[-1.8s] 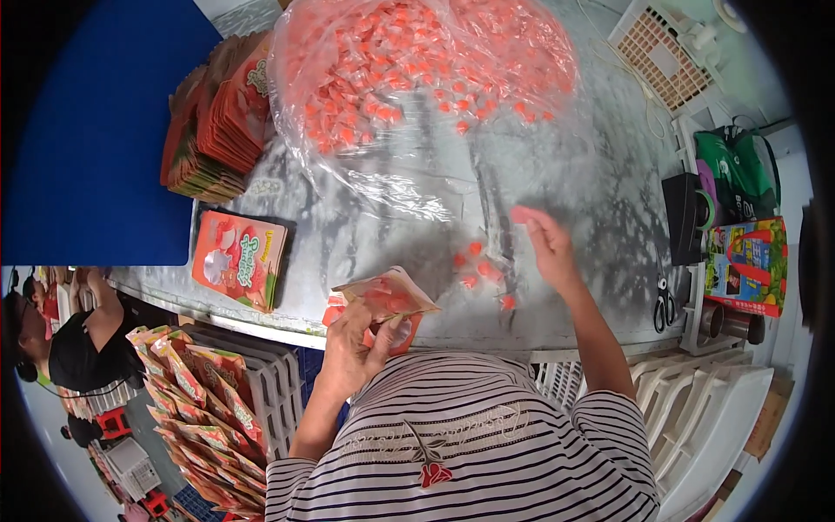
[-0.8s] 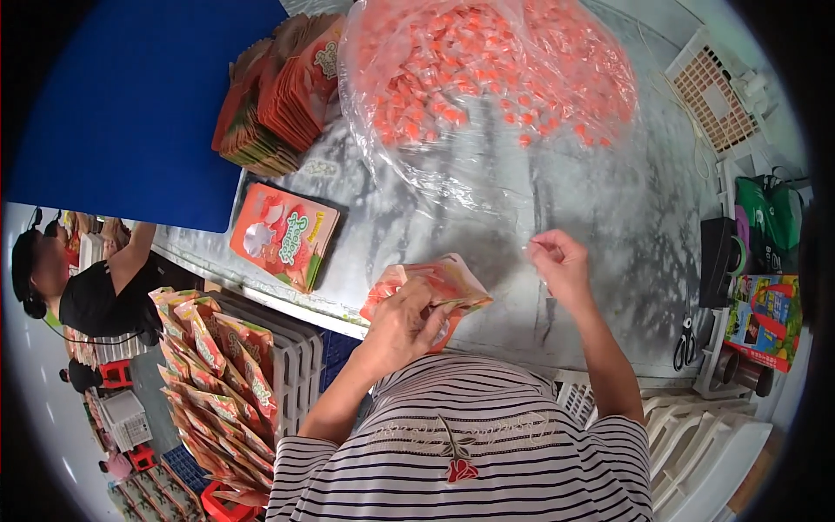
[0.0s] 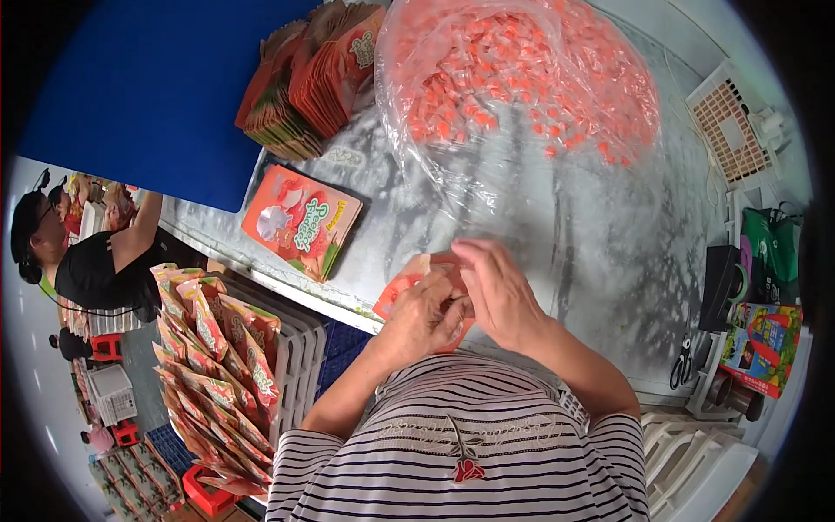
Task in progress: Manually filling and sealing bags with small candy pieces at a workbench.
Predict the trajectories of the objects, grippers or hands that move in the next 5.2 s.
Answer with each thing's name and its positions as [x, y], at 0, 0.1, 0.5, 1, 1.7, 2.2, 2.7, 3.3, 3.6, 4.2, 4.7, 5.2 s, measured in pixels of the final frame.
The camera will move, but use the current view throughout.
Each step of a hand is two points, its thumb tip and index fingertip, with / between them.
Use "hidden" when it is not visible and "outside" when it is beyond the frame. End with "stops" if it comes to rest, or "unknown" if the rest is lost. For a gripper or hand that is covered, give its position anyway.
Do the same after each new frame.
red fudge pouch: [417, 292] [419, 291] [429, 297] [444, 304] [490, 338] [475, 314] [475, 312] [477, 313] [482, 311] [481, 310] [489, 306] [382, 270]
left hand: [462, 309]/[464, 296] [460, 307]/[461, 295] [477, 324]/[478, 312] [439, 328]/[423, 258] [483, 330]/[500, 295] [443, 288]/[466, 273] [448, 284]/[455, 286] [467, 295]/[469, 279] [455, 286]/[462, 277] [474, 295]/[476, 279] [463, 282]/[469, 278] [445, 315]/[353, 289]
right hand: [467, 270]/[462, 245] [476, 283]/[470, 251] [478, 294]/[474, 276] [502, 334]/[490, 326] [506, 372]/[513, 348] [504, 314]/[497, 276] [509, 287]/[506, 284] [488, 293]/[482, 286] [498, 285]/[490, 278] [496, 286]/[490, 278] [520, 276]/[518, 280] [430, 269]/[419, 270]

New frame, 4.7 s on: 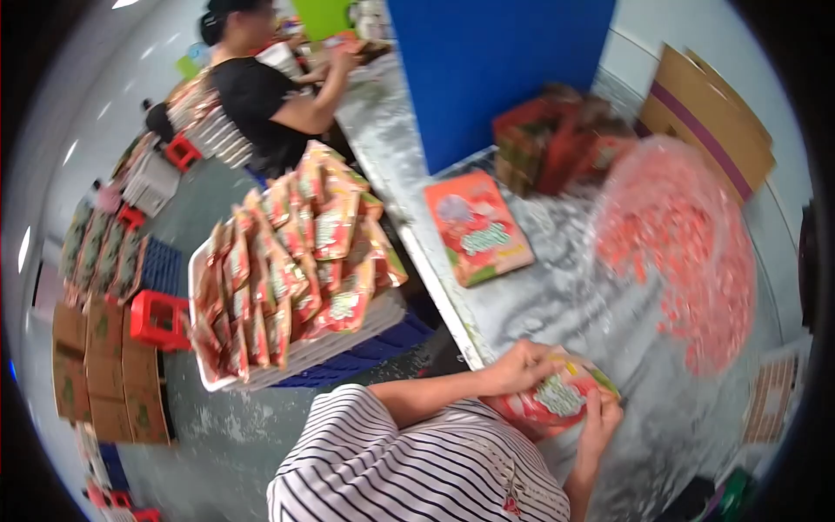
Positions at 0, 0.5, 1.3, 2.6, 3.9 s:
red fudge pouch: [556, 395] [535, 313] [165, 228] hidden hidden
red fudge pouch: [476, 226] [476, 226] [476, 226] [475, 220] [538, 342]
left hand: [558, 365]/[561, 366] [538, 377]/[510, 309] [173, 252]/[159, 236] [474, 280]/[484, 245] [563, 380]/[579, 346]
right hand: [590, 390]/[584, 392] [567, 337]/[552, 333] [472, 307]/[467, 302] [549, 367]/[544, 363] [580, 379]/[569, 380]

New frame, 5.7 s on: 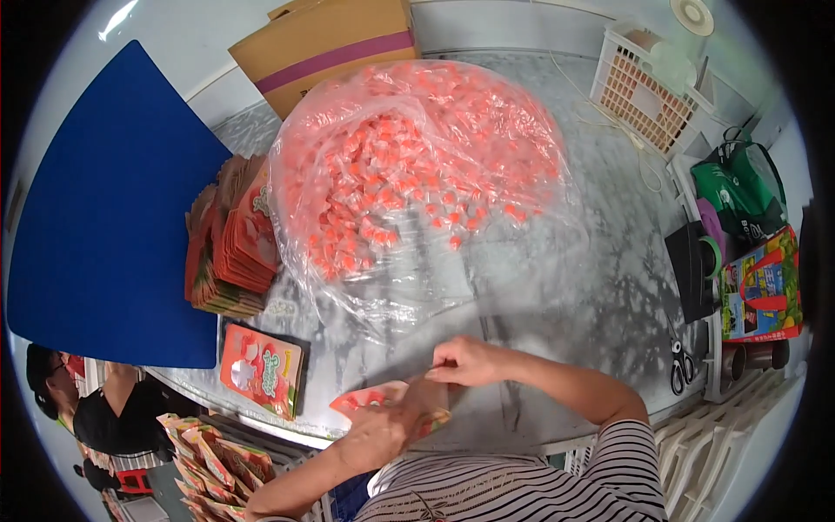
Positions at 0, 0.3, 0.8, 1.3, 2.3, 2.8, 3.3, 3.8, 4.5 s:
red fudge pouch: [389, 407] [369, 393] stops
large clear plastic bag of candies: [415, 183] [415, 183] [414, 180] [409, 180] [405, 210] [420, 229] [420, 225] [420, 232] [420, 232]
left hand: [416, 427]/[413, 412] [390, 373]/[377, 367] [395, 372]/[376, 367] [397, 368]/[377, 367] [396, 364]/[378, 363] [395, 367]/[377, 364] [391, 360]/[377, 356] stops
right hand: [432, 365]/[442, 363] [457, 214]/[462, 200] [476, 68]/[456, 87] [469, 68]/[456, 73] [441, 108]/[420, 123] [470, 224]/[488, 192] [462, 232]/[467, 203] [481, 337]/[486, 296] [523, 426]/[535, 376]

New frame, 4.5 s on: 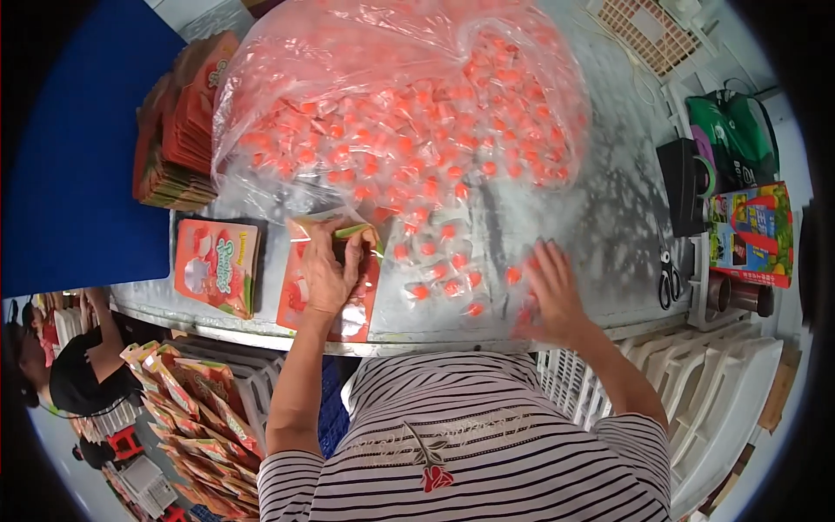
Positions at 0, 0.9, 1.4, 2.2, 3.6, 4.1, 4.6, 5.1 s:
red fudge pouch: [331, 278] [318, 305] [316, 361] [328, 346] [327, 359] [331, 361] [324, 346] [361, 312]
handful of wrapped red candies: hidden hidden hidden hidden [420, 273] [409, 275] [418, 285] [433, 253]
left hand: [354, 236]/[342, 223] [362, 345]/[367, 327] [385, 358]/[365, 355] [385, 348]/[368, 341] [367, 354]/[348, 347] [373, 354]/[354, 344] [368, 342]/[348, 328] [429, 317]/[413, 304]
right hand: [509, 315]/[522, 258] [396, 304]/[391, 297] [417, 321]/[403, 296] [405, 284]/[400, 253] [463, 300]/[472, 218] [394, 311]/[383, 245] [406, 296]/[398, 272] [439, 205]/[418, 218]

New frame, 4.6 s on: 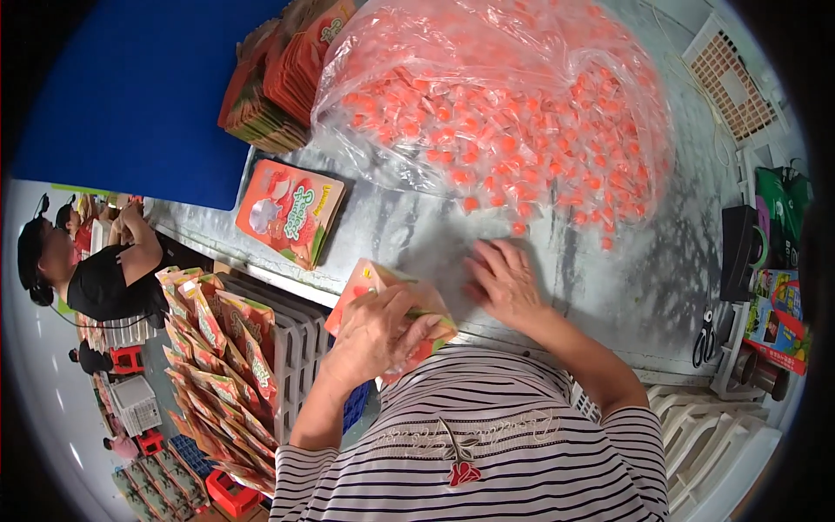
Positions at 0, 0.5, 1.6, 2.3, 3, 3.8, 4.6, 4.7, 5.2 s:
red fudge pouch: [388, 313] [435, 289] [430, 295] [437, 301] [426, 295] [428, 292] stops
handful of wrapped red candies: [485, 281] [520, 251] [485, 281] hidden hidden hidden hidden hidden hidden
left hand: [432, 320]/[416, 302] [497, 310]/[487, 294] [482, 332]/[489, 318] [479, 355]/[494, 342] [450, 320]/[447, 313] [457, 312]/[454, 306] [465, 317]/[464, 307] stops
right hand: [470, 288]/[470, 262] [536, 207]/[514, 214] [499, 304]/[490, 287] [493, 334]/[476, 327] [552, 267]/[551, 239] [607, 358]/[608, 342] [594, 284]/[604, 252] [562, 285]/[585, 247] [547, 279]/[550, 264]

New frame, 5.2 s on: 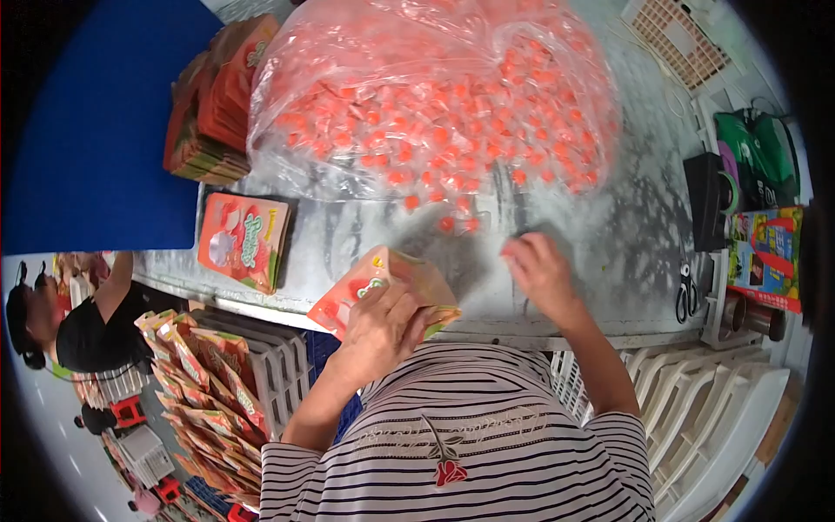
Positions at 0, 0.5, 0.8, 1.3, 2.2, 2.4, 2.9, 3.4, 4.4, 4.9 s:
red fudge pouch: [385, 295] [389, 298] [380, 297] [398, 312] [359, 294] [360, 294] [359, 293] [350, 287] [360, 288] [349, 289]
handful of wrapped red candies: [518, 258] [448, 260] hidden hidden hidden hidden hidden hidden hidden hidden
handful of wrapped red candies: hidden hidden hidden hidden hidden hidden [437, 250] [438, 273] [437, 247] hidden
left hand: [424, 315]/[420, 304] [444, 323]/[450, 309] [447, 311]/[447, 300] [451, 346]/[454, 336] [381, 312]/[373, 305] [382, 314]/[374, 305] [383, 315]/[376, 304] [359, 302]/[349, 299] [390, 305]/[387, 296] [403, 315]/[396, 303]
right hand: [505, 262]/[505, 247] [437, 257]/[443, 257] [424, 235]/[427, 229] [455, 315]/[443, 308] [450, 216]/[444, 194] [463, 202]/[456, 183] [419, 248]/[407, 225] [450, 315]/[445, 249] [407, 248]/[400, 232] [374, 255]/[369, 236]

